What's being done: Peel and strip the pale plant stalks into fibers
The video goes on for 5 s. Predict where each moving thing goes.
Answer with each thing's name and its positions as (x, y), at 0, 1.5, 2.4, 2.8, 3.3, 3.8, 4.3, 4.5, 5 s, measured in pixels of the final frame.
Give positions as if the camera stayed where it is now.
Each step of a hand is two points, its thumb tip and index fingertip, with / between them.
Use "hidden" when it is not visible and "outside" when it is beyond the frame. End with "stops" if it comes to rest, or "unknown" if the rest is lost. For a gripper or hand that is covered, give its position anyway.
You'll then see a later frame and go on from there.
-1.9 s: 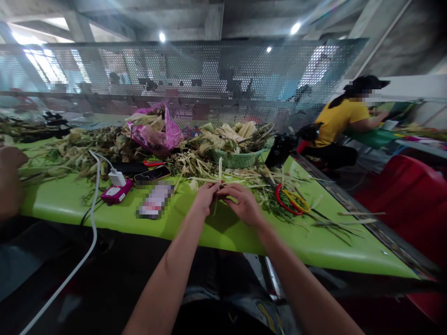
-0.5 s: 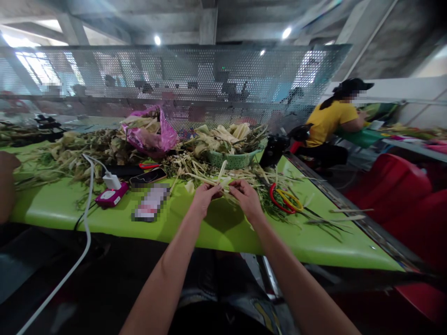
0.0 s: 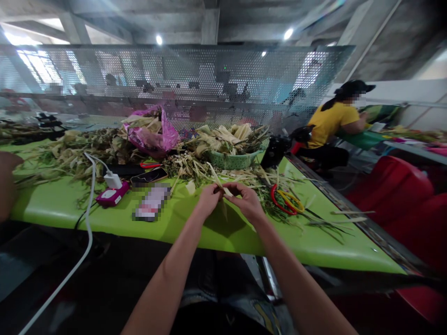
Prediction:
left hand: (223, 193)/(227, 191) (228, 199)/(230, 201) (227, 191)/(227, 195) (223, 184)/(225, 190) (224, 183)/(224, 193) (220, 186)/(222, 189) (223, 191)/(225, 189) stops
right hand: (225, 195)/(224, 187) (226, 192)/(234, 189) (231, 189)/(231, 188) (233, 192)/(233, 192) (232, 192)/(232, 192) (231, 190)/(230, 192) (231, 190)/(231, 193) (232, 190)/(232, 192) (232, 189)/(233, 182)

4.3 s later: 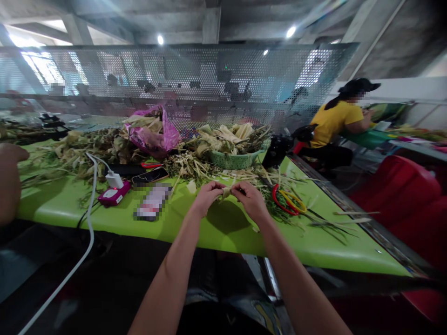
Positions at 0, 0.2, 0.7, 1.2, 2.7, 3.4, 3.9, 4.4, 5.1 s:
pale plant stalk split into strips: (226, 192) (227, 192) (227, 191) (229, 188) (226, 187) (231, 188) (228, 189) (226, 188) (236, 189)
left hand: (224, 191)/(226, 189) (227, 192)/(227, 189) (227, 192)/(227, 191) (226, 191)/(228, 187) (223, 192)/(226, 195) (229, 195)/(232, 196) (229, 189)/(227, 191) (223, 191)/(223, 191) (236, 192)/(238, 196)
right hand: (232, 190)/(233, 193) (233, 190)/(233, 191) (233, 189)/(234, 182) (227, 192)/(229, 184) (238, 186)/(235, 184) (242, 182)/(243, 179) (236, 186)/(236, 193) (238, 188)/(237, 189) (240, 184)/(241, 187)

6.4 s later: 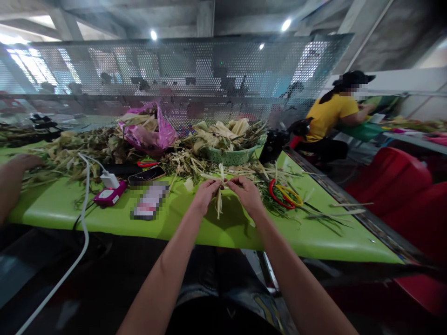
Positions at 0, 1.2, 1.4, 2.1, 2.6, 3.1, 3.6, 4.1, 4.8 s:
pale plant stalk split into strips: (221, 184) (233, 189) (226, 184) (219, 180) (215, 179) (217, 180) (215, 180) (219, 180) (231, 186)
left hand: (223, 181)/(223, 182) (236, 193)/(233, 190) (227, 185)/(224, 182) (219, 179)/(214, 177) (215, 178)/(211, 177) (218, 182)/(212, 178) (214, 181)/(209, 177) (219, 182)/(217, 178) (232, 190)/(228, 187)
right hand: (229, 182)/(229, 185) (236, 178)/(237, 182) (234, 180)/(238, 177) (220, 187)/(225, 195) (217, 192)/(225, 198) (219, 193)/(225, 198) (218, 193)/(226, 199) (227, 183)/(226, 186) (233, 180)/(236, 185)

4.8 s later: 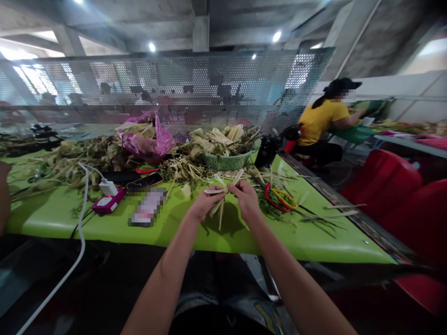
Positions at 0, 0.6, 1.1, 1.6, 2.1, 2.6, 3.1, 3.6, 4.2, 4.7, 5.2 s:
pale plant stalk split into strips: (226, 191) (221, 180) (219, 170) (223, 176) (222, 179) (221, 179) (223, 180) (224, 181) (226, 182) (228, 185) (221, 177)
left hand: (227, 195)/(224, 192) (217, 179)/(218, 183) (221, 170)/(219, 175) (222, 175)/(221, 179) (221, 178)/(219, 185) (221, 177)/(218, 184) (224, 179)/(221, 186) (226, 182)/(225, 184) (227, 186)/(230, 186) (233, 187)/(235, 191) (221, 173)/(220, 179)
right hand: (228, 185)/(232, 190) (221, 186)/(225, 186) (223, 177)/(225, 178) (227, 177)/(229, 181) (227, 183)/(224, 184) (226, 182)/(226, 187) (226, 177)/(223, 180) (228, 177)/(228, 180) (228, 178)/(227, 179) (228, 180)/(231, 182) (227, 178)/(227, 183)

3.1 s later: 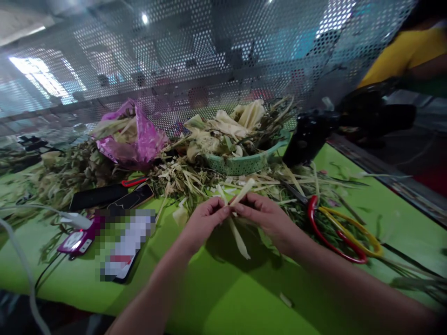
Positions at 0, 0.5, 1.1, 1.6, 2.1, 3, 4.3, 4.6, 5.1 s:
pale plant stalk split into strips: (230, 207) (232, 208) (236, 210) (240, 215) (226, 201) (228, 204) (225, 200) stops
left hand: (232, 207)/(227, 215) (236, 212)/(233, 212) (237, 217)/(242, 216) (247, 220)/(252, 224) (225, 196)/(226, 201) (229, 202)/(227, 206) (227, 203)/(226, 198) (231, 206)/(228, 200) (228, 202)/(224, 203)
right hand: (235, 206)/(230, 206) (238, 202)/(238, 204) (238, 207)/(237, 204) (238, 208)/(243, 211) (236, 205)/(237, 209) (238, 209)/(233, 207) (239, 203)/(241, 201) (236, 209)/(239, 212) (233, 213)/(237, 218)

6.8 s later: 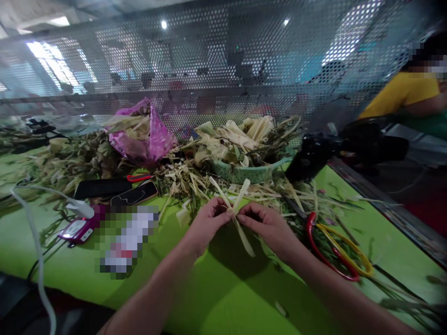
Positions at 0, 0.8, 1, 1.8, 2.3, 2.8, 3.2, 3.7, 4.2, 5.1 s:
left hand: (235, 212)/(233, 209) (229, 207)/(224, 209) (229, 206)/(225, 210) (232, 211)/(231, 210) (228, 206)/(232, 205) (236, 211)/(237, 211) (233, 214)/(235, 219) (232, 213)/(236, 222) (234, 212)/(239, 214) (232, 209)/(228, 221)
right hand: (238, 215)/(241, 220) (241, 214)/(241, 214) (236, 218)/(241, 223) (239, 217)/(243, 221) (247, 208)/(248, 208) (247, 209)/(248, 205) (242, 212)/(242, 212) (237, 217)/(241, 212) (243, 219)/(243, 215) (238, 220)/(243, 229)

